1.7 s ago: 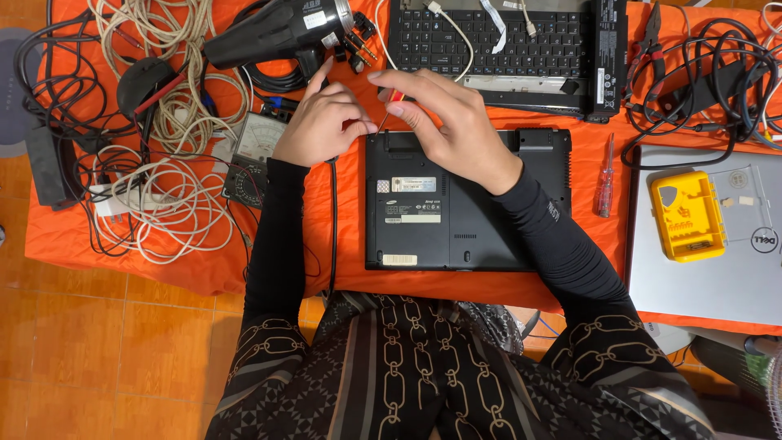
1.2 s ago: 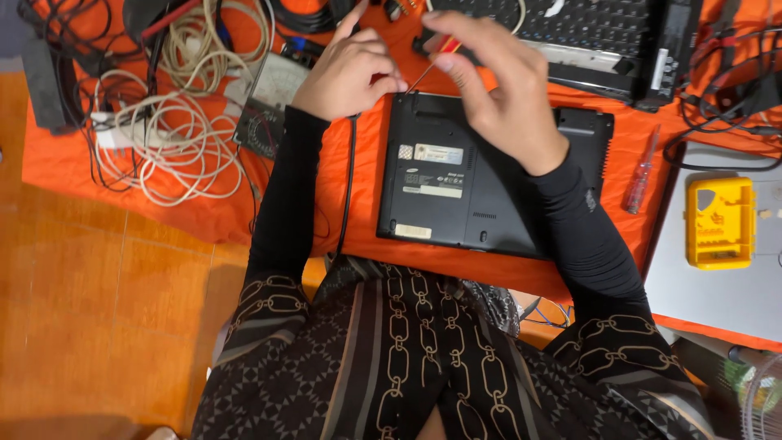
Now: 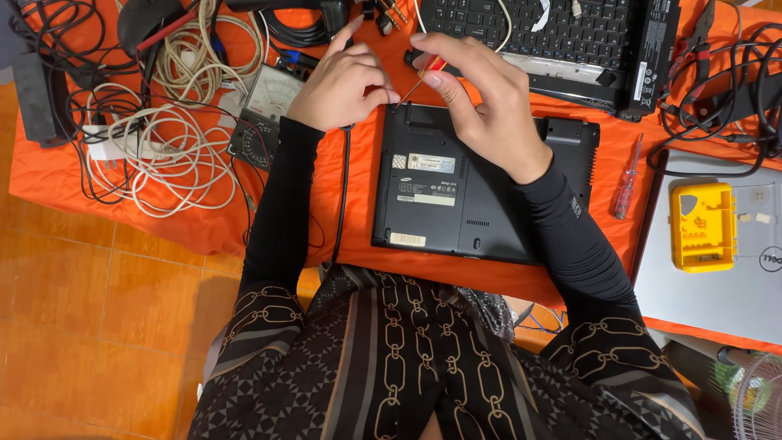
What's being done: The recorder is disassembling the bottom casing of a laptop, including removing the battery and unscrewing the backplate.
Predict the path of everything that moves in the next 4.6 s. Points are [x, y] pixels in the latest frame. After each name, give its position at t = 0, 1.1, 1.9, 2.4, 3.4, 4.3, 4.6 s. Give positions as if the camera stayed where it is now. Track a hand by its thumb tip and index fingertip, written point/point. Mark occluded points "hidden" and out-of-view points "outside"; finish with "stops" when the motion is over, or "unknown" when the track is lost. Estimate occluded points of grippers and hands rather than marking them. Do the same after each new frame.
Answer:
red and yellow handled screwdriver: [425, 76] [420, 78] [414, 100] [422, 91] [425, 94] [394, 103] [397, 102]
right hand: [424, 75]/[422, 45] [420, 75]/[420, 48] [425, 99]/[405, 76] [418, 98]/[402, 69] [421, 101]/[410, 70] [405, 119]/[394, 93] [412, 108]/[396, 81]

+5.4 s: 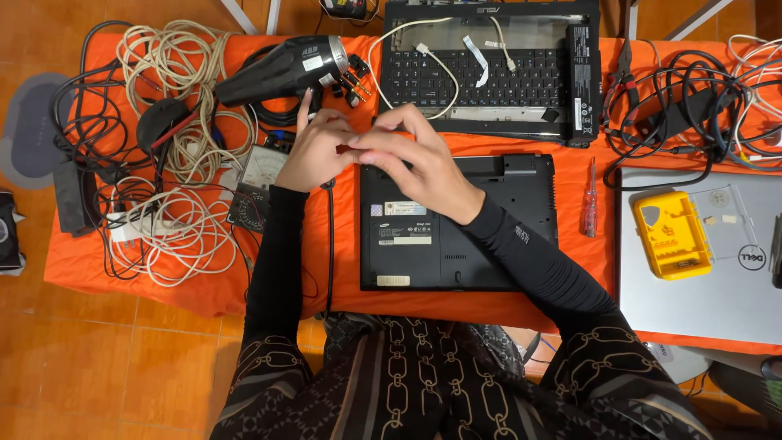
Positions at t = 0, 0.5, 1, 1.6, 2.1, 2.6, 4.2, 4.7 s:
red and yellow handled screwdriver: [358, 156] [370, 144] [368, 146] [368, 143] [369, 143] [372, 141] hidden outside
right hand: [365, 164]/[354, 140] [363, 162]/[356, 131] [367, 155]/[357, 129] [366, 140]/[359, 112] [367, 137]/[362, 113] [372, 136]/[365, 107] outside outside

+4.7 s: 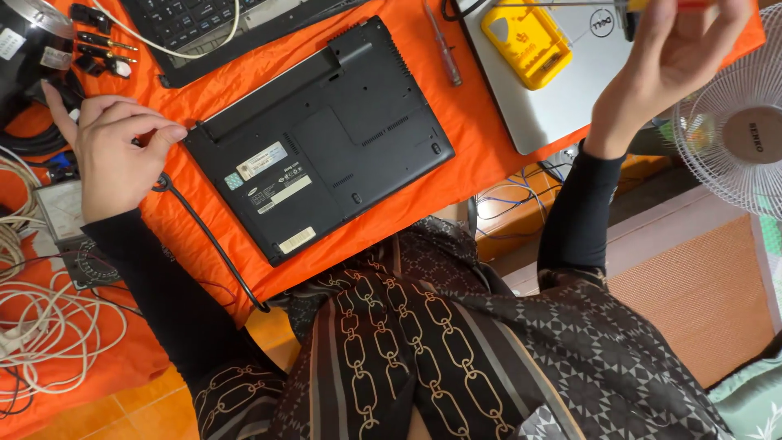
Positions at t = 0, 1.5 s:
red and yellow handled screwdriver: [617, 4] [530, 67]
right hand: [662, 0]/outside [573, 68]/[589, 66]

